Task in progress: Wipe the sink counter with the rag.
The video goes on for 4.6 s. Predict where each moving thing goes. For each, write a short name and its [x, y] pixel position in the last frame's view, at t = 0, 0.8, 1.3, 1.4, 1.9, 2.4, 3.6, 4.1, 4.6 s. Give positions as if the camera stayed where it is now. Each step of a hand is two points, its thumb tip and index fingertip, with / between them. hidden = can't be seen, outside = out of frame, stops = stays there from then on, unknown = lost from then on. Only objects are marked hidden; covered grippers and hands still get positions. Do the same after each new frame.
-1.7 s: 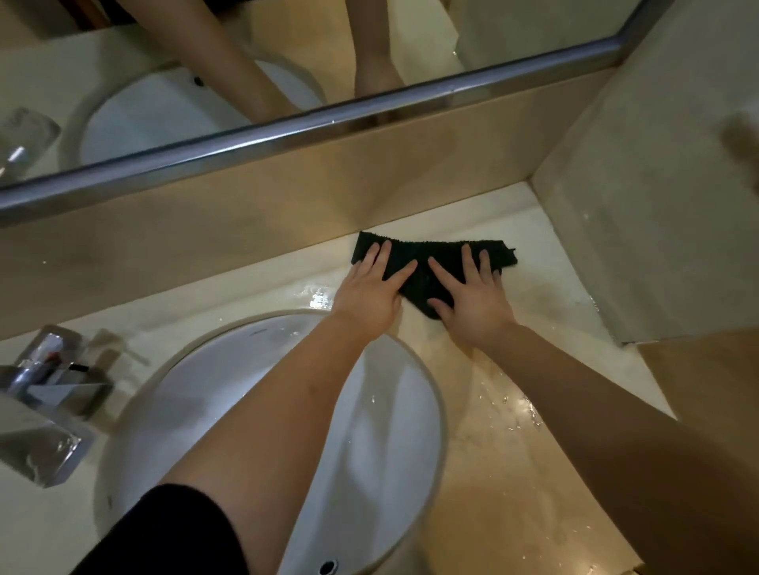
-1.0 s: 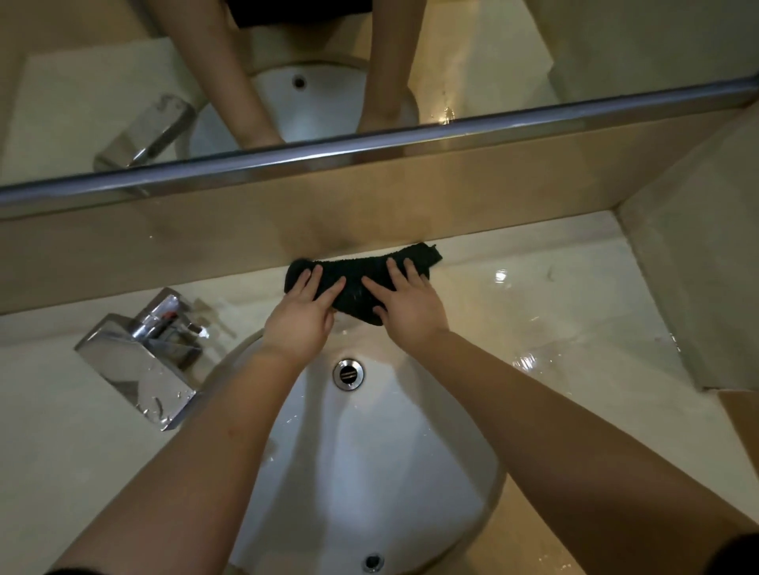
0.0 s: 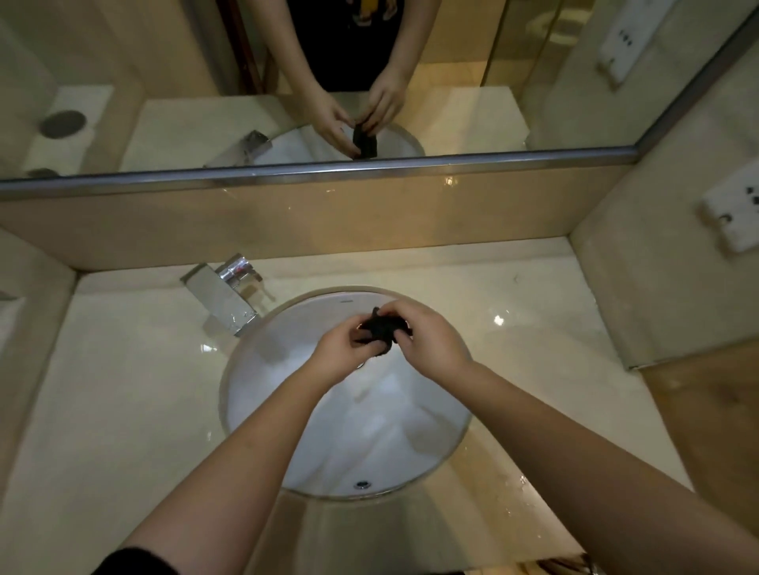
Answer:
dark green rag: [382, 328] [365, 344] [361, 344] [358, 346] [352, 350] [366, 349] [355, 344] [357, 354] [345, 346]
left hand: [388, 346]/[383, 319] [351, 337]/[344, 314] [360, 338]/[354, 340] [360, 338]/[352, 342] [353, 334]/[360, 324] [347, 354]/[358, 329] [349, 348]/[347, 343] [341, 354]/[344, 345] [346, 335]/[341, 342]
right hand: [402, 330]/[381, 312] [389, 344]/[382, 332] [373, 349]/[373, 336] [374, 352]/[372, 338] [360, 363]/[363, 344] [372, 360]/[373, 344] [358, 362]/[366, 350] [357, 376]/[363, 348] [362, 354]/[365, 344]

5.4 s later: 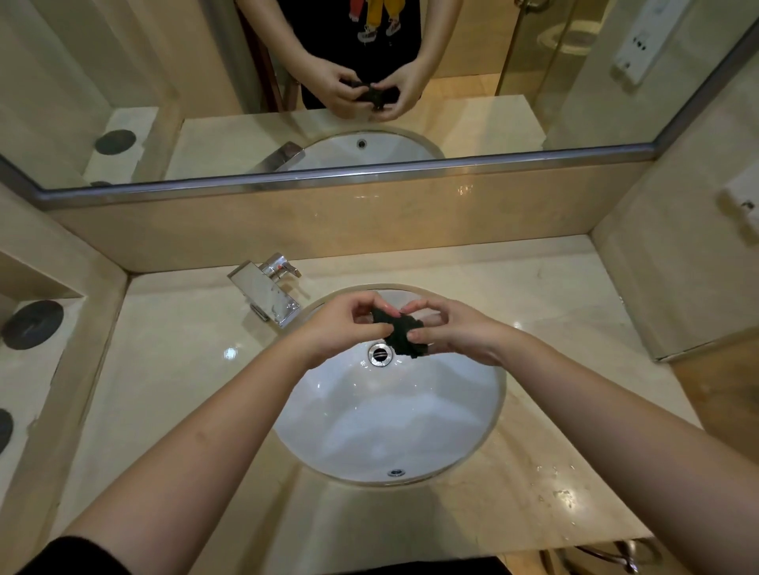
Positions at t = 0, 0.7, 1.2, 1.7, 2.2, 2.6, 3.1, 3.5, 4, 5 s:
dark green rag: [402, 332] [379, 336] [393, 337] [389, 354] [420, 372] [495, 366] [567, 305] [563, 250] [527, 266] [495, 252]
left hand: [389, 331]/[395, 320] [379, 318]/[370, 329] [374, 361]/[372, 317] [396, 362]/[370, 361] [421, 392]/[401, 395] [483, 360]/[484, 356] [511, 306]/[532, 311] [534, 249]/[539, 232] [508, 282]/[510, 271] [477, 269]/[473, 257]
right hand: [408, 340]/[404, 319] [415, 370]/[409, 351] [395, 347]/[395, 350] [402, 350]/[396, 348] [439, 367]/[429, 360] [504, 377]/[510, 366] [605, 298]/[598, 300] [609, 242]/[600, 234] [545, 284]/[534, 268] [478, 267]/[489, 243]

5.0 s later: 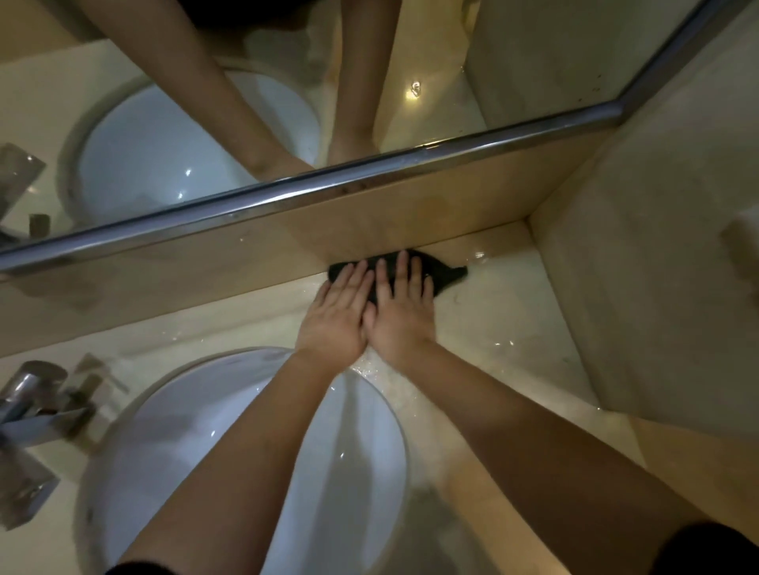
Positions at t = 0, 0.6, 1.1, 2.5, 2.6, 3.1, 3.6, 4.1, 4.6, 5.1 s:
dark green rag: [393, 273] [421, 296] [517, 335] [528, 365] [541, 382] [613, 465] [635, 529] outside outside [498, 536]
left hand: [367, 307]/[366, 279] [405, 328]/[397, 282] [504, 364]/[507, 317] [502, 383]/[517, 336] [520, 399]/[538, 352] [589, 485]/[613, 437] [600, 536]/[634, 496] outside/[588, 558] outside/[455, 570] [465, 550]/[493, 502]
right hand: [369, 300]/[385, 258] [410, 324]/[414, 281] [511, 364]/[525, 320] [512, 402]/[532, 355] [526, 423]/[550, 378] [599, 507]/[632, 461] [609, 572]/[644, 523] outside outside [468, 560]/[515, 519]

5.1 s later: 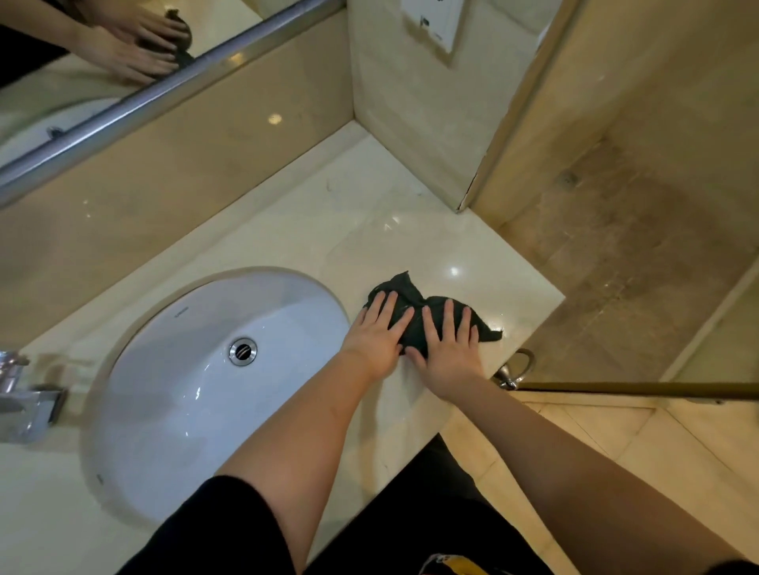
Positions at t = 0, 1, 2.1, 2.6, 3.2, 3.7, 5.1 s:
dark green rag: [421, 319] [421, 352] [256, 526] [309, 501] outside outside outside
left hand: [404, 339]/[409, 301] [408, 391]/[420, 358] outside/[233, 548] [324, 552]/[305, 507] outside outside outside
right hand: [408, 343]/[429, 304] [420, 388]/[441, 348] outside/[262, 521] [328, 529]/[315, 483] outside outside/[150, 566] outside

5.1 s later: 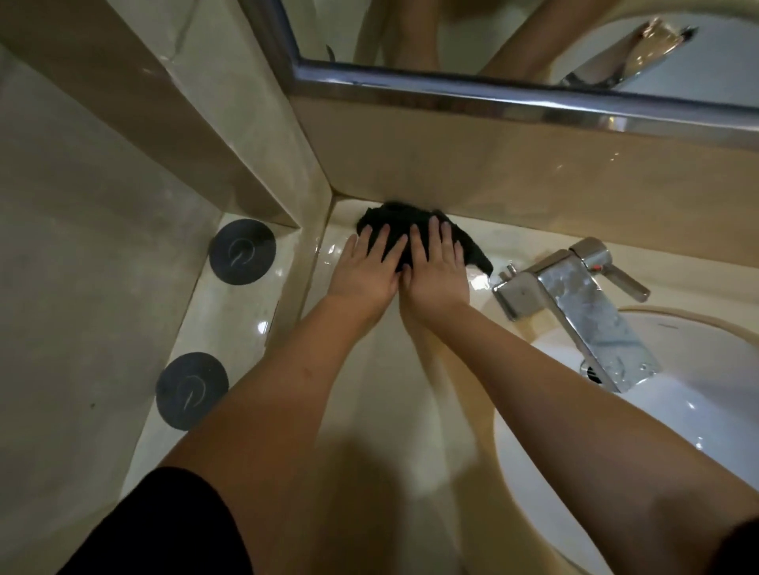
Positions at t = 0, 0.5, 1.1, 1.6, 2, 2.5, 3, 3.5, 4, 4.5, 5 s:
dark green rag: [410, 232] [361, 230] [323, 344] [292, 447] [298, 509] [398, 538] [497, 560] [448, 442] [424, 307] [359, 339] [374, 504]
left hand: [401, 265]/[402, 230] [354, 271]/[345, 231] [326, 396]/[303, 355] [297, 504]/[281, 458] [288, 557]/[270, 522] outside/[379, 534] outside/[481, 546] [437, 473]/[433, 424] [402, 332]/[405, 290] [340, 366]/[333, 321] [364, 537]/[339, 490]
right hand: [409, 260]/[420, 222] [357, 257]/[352, 223] [321, 378]/[309, 338] [310, 476]/[277, 444] [334, 527]/[286, 515] [449, 554]/[399, 544] outside/[504, 563] [478, 487]/[454, 434] [433, 337]/[427, 293] [372, 371]/[359, 327] [399, 536]/[368, 493]

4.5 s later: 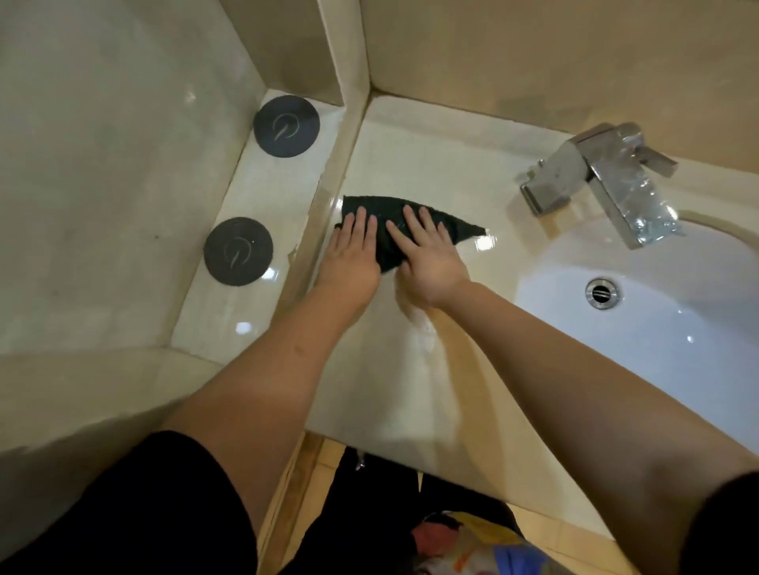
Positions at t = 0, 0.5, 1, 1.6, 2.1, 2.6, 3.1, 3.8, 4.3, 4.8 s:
dark green rag: [391, 228] [399, 371] [504, 448] [365, 389] [340, 413] [539, 484] outside outside outside outside
left hand: [372, 252]/[368, 210] [389, 400]/[368, 358] [488, 478]/[478, 426] [339, 412]/[336, 369] [325, 443]/[316, 397] [515, 516]/[527, 464] [725, 572]/[752, 524] outside outside outside
right hand: [402, 258]/[392, 216] [421, 398]/[395, 361] [514, 484]/[499, 439] [371, 419]/[365, 372] [348, 449]/[333, 406] [535, 519]/[538, 469] outside outside outside outside

